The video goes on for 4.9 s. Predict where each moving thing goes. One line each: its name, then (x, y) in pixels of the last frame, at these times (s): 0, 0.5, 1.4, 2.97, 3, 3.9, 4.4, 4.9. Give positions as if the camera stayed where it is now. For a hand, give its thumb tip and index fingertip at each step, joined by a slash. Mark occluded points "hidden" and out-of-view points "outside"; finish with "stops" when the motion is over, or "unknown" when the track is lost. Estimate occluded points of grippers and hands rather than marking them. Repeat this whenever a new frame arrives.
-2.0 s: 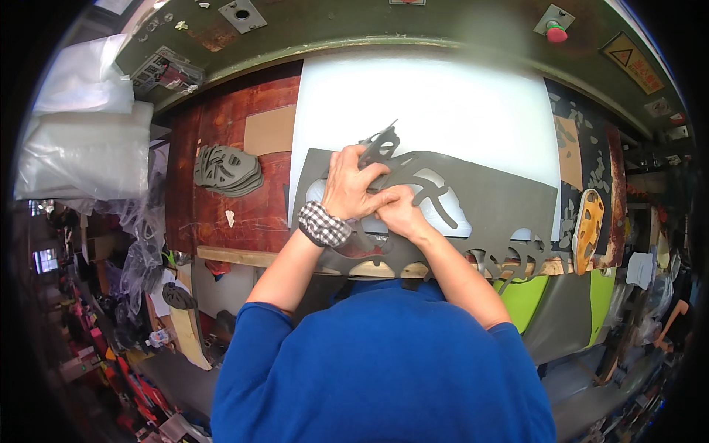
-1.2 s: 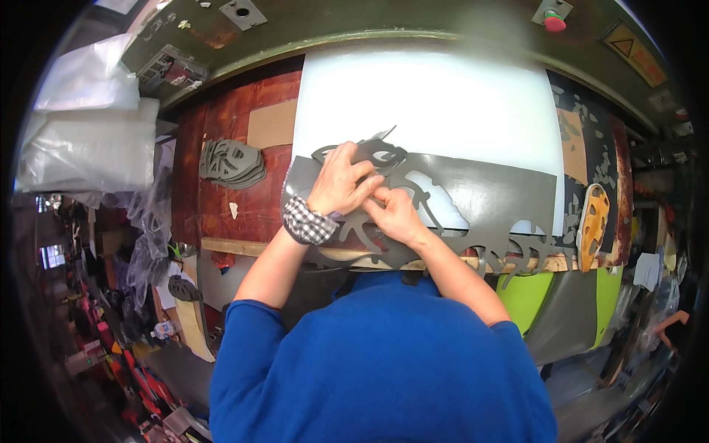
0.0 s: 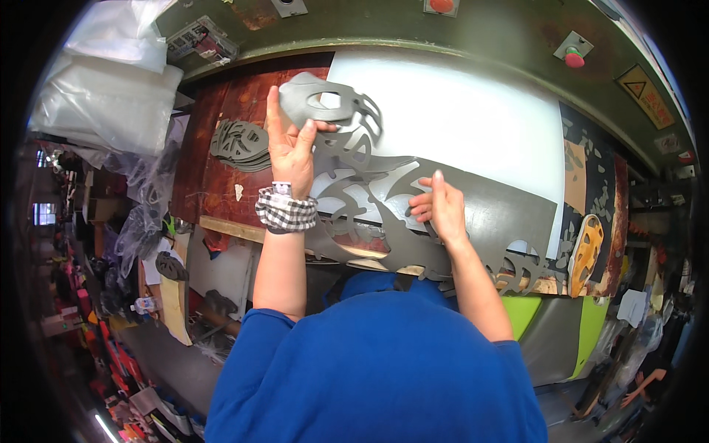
large grey die-cut rubber sheet: (438, 216) (441, 217) (433, 227) (412, 226) (412, 224) (388, 213) (367, 209) (374, 209)
large grey perforated cut-out: (338, 116) (328, 162) (339, 153) (301, 145) (304, 144) (251, 116) (196, 106) (239, 139)
left hand: (311, 120)/(280, 90) (314, 153)/(301, 129) (322, 150)/(326, 160) (283, 146)/(279, 122) (256, 138)/(253, 115) (224, 119)/(228, 116) (172, 107)/(172, 97) (258, 152)/(262, 136)
right hand: (428, 173)/(414, 186) (402, 172)/(401, 180) (392, 194)/(392, 191) (393, 173)/(395, 182) (393, 172)/(395, 179) (384, 168)/(388, 177) (386, 162)/(389, 151) (466, 193)/(464, 190)

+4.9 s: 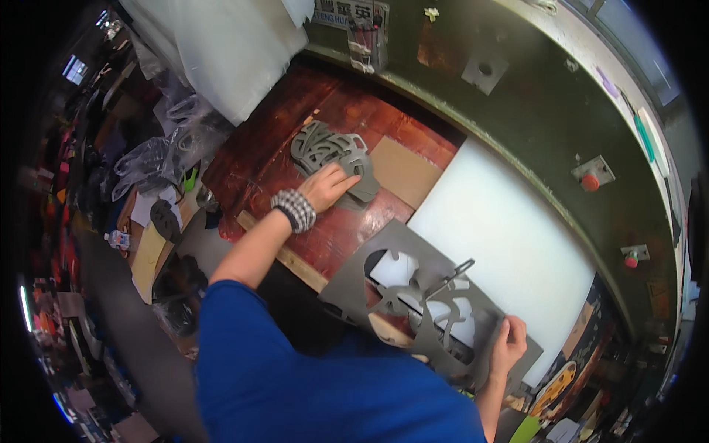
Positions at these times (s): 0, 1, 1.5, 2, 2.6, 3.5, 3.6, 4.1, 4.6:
large grey die-cut rubber sheet: (432, 305) (457, 317) (463, 317) (433, 309) (451, 311) (434, 330) (427, 332) (417, 333) (429, 338)
small curved grey cut-out: (449, 280) (449, 280) (449, 280) (449, 280) (467, 283) (407, 366) (401, 376) (390, 366) (404, 391)
teal-handled scissors: hidden (633, 125) (633, 118) (658, 149) (487, 342) (432, 359) (431, 359) (421, 371) (452, 382)
left hand: (347, 186)/(364, 176) (348, 198)/(345, 178) (379, 241)/(387, 236) (398, 312)/(402, 302) (452, 281)/(451, 273) (390, 345)/(404, 344) (383, 354)/(404, 353) (366, 343)/(398, 352) (402, 367)/(405, 360)
right hand: (506, 323)/(506, 319) (528, 308)/(529, 307) (634, 126)/(643, 121) (659, 148)/(659, 141) (506, 348)/(487, 334) (448, 357)/(415, 358) (445, 358)/(416, 361) (423, 390)/(408, 362) (467, 396)/(440, 380)

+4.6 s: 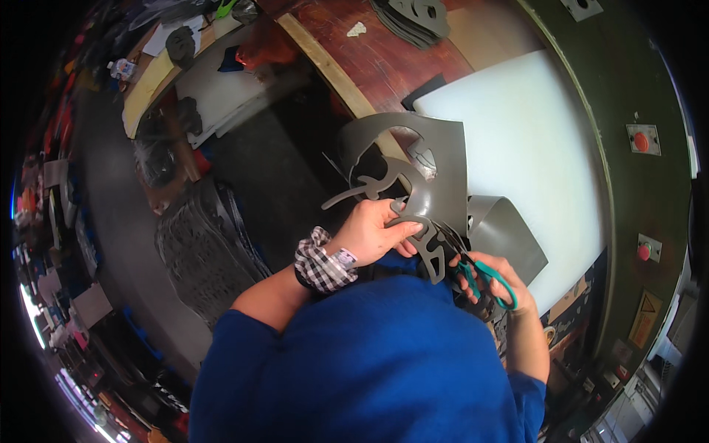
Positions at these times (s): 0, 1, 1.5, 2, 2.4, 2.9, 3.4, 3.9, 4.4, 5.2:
large grey die-cut rubber sheet: (454, 205) (447, 203) (446, 201) (445, 201) (445, 200) (443, 202) (441, 201) (441, 204) (441, 203) (442, 188)
teal-handled scissors: (471, 266) (454, 253) (454, 246) (454, 241) (453, 239) (453, 241) (450, 239) (452, 238) (452, 238) (466, 204)
left hand: (417, 226)/(420, 221) (412, 238)/(415, 239) (413, 238)/(416, 241) (413, 236)/(416, 240) (413, 235)/(415, 241) (412, 237)/(412, 243) (411, 235)/(410, 242) (414, 237)/(411, 245) stops
right hand: (493, 285)/(453, 263) (466, 276)/(432, 246) (472, 268)/(434, 246) (473, 265)/(440, 250) (470, 270)/(440, 246) (464, 277)/(440, 241) (454, 269)/(435, 238) (459, 274)/(439, 240) (457, 273)/(442, 241) (481, 219)/(443, 205)

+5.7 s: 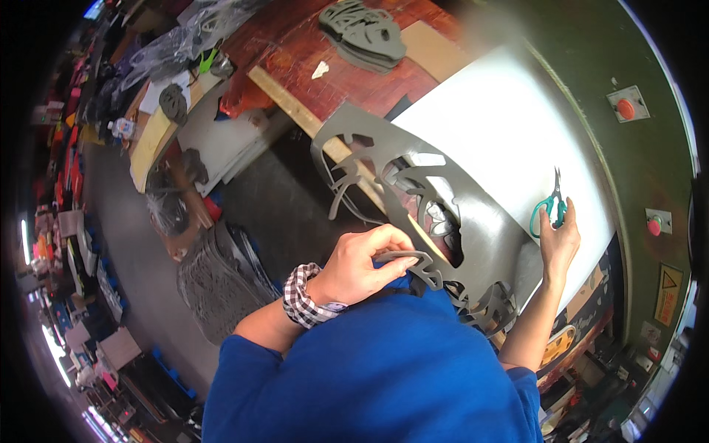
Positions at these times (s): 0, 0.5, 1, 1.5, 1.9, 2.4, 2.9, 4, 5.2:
small curved grey cut-out: (415, 265) (433, 250) (451, 247) (450, 236) (443, 220) (429, 222) (438, 213) (425, 217) (427, 232)
teal-handled scissors: (555, 202) (583, 224) (583, 224) (583, 224) (572, 218) (566, 217) (513, 274) (468, 287) (469, 269)
left hand: (407, 264)/(410, 252) (428, 239)/(429, 222) (445, 252)/(450, 237) (442, 234)/(451, 212) (422, 200)/(428, 196) (429, 203)/(443, 195) (436, 201)/(447, 183) (425, 209)/(428, 197) (434, 222)/(424, 189)
right hand: (546, 212)/(569, 196) (437, 257)/(434, 249) (449, 255)/(444, 247) (456, 255)/(455, 236) (566, 234)/(577, 228) (563, 234)/(575, 222) (503, 306)/(476, 278) (476, 297)/(433, 296) (475, 295)/(427, 284)

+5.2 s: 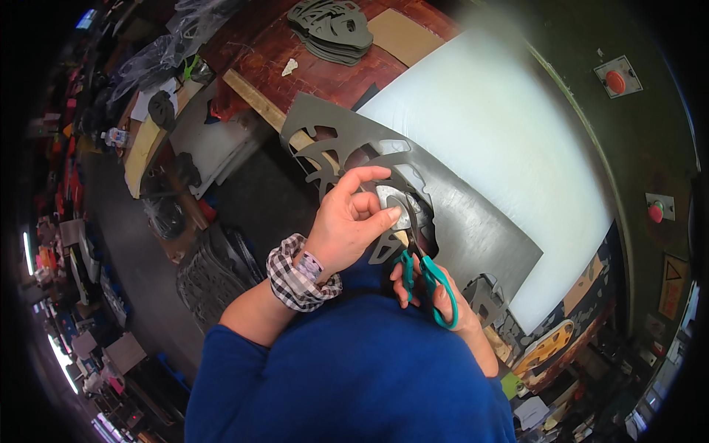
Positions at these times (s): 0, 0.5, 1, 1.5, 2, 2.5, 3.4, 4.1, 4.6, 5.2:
teal-handled scissors: (419, 260) (420, 256) (420, 257) (416, 256) (416, 256) (419, 258) (424, 255) (425, 250) (424, 252) (428, 243)
left hand: (396, 211)/(387, 177) (396, 209)/(389, 178) (395, 210)/(388, 177) (392, 215)/(388, 180) (390, 215)/(388, 181) (393, 216)/(391, 182) (396, 221)/(395, 190) (394, 218)/(396, 188) (389, 221)/(396, 193) (391, 217)/(401, 185)
right hand: (440, 289)/(395, 277) (446, 290)/(400, 280) (436, 289)/(402, 285) (441, 284)/(393, 280) (434, 289)/(401, 285) (435, 295)/(405, 287) (439, 292)/(408, 284) (443, 286)/(407, 282) (433, 287)/(413, 283) (431, 277)/(416, 283)

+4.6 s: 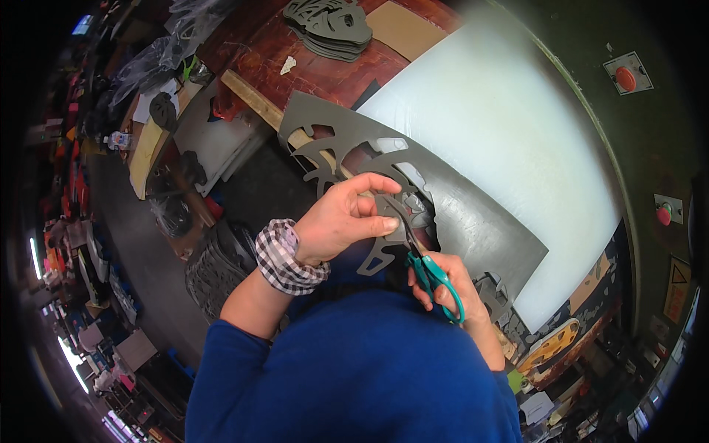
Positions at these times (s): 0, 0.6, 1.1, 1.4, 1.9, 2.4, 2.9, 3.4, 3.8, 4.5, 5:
small curved grey cut-out: (385, 234) (386, 229) (395, 221) (397, 217) (416, 186) (412, 147) (377, 88) (312, 2) outside (301, 15) hidden
teal-handled scissors: (421, 260) (422, 256) (424, 250) (426, 248) (469, 258) (500, 242) (512, 234) (549, 227) (579, 234) (569, 218) (674, 213)
left hand: (389, 224)/(397, 193) (391, 219)/(402, 185) (402, 217)/(421, 182) (403, 211)/(423, 181) (407, 173)/(420, 170) (404, 139)/(406, 140) (365, 71)/(365, 70) (311, 7)/(311, 3) outside (295, 13)/(296, 21) (293, 74)/(297, 69)
right hand: (433, 292)/(414, 285) (431, 282)/(417, 285) (441, 275)/(411, 274) (435, 271)/(413, 273) (508, 298)/(440, 274) (532, 272)/(468, 253) (523, 242)/(489, 237) (534, 237)/(538, 230) (566, 239)/(571, 231) (556, 224)/(555, 218) (660, 214)/(674, 208)

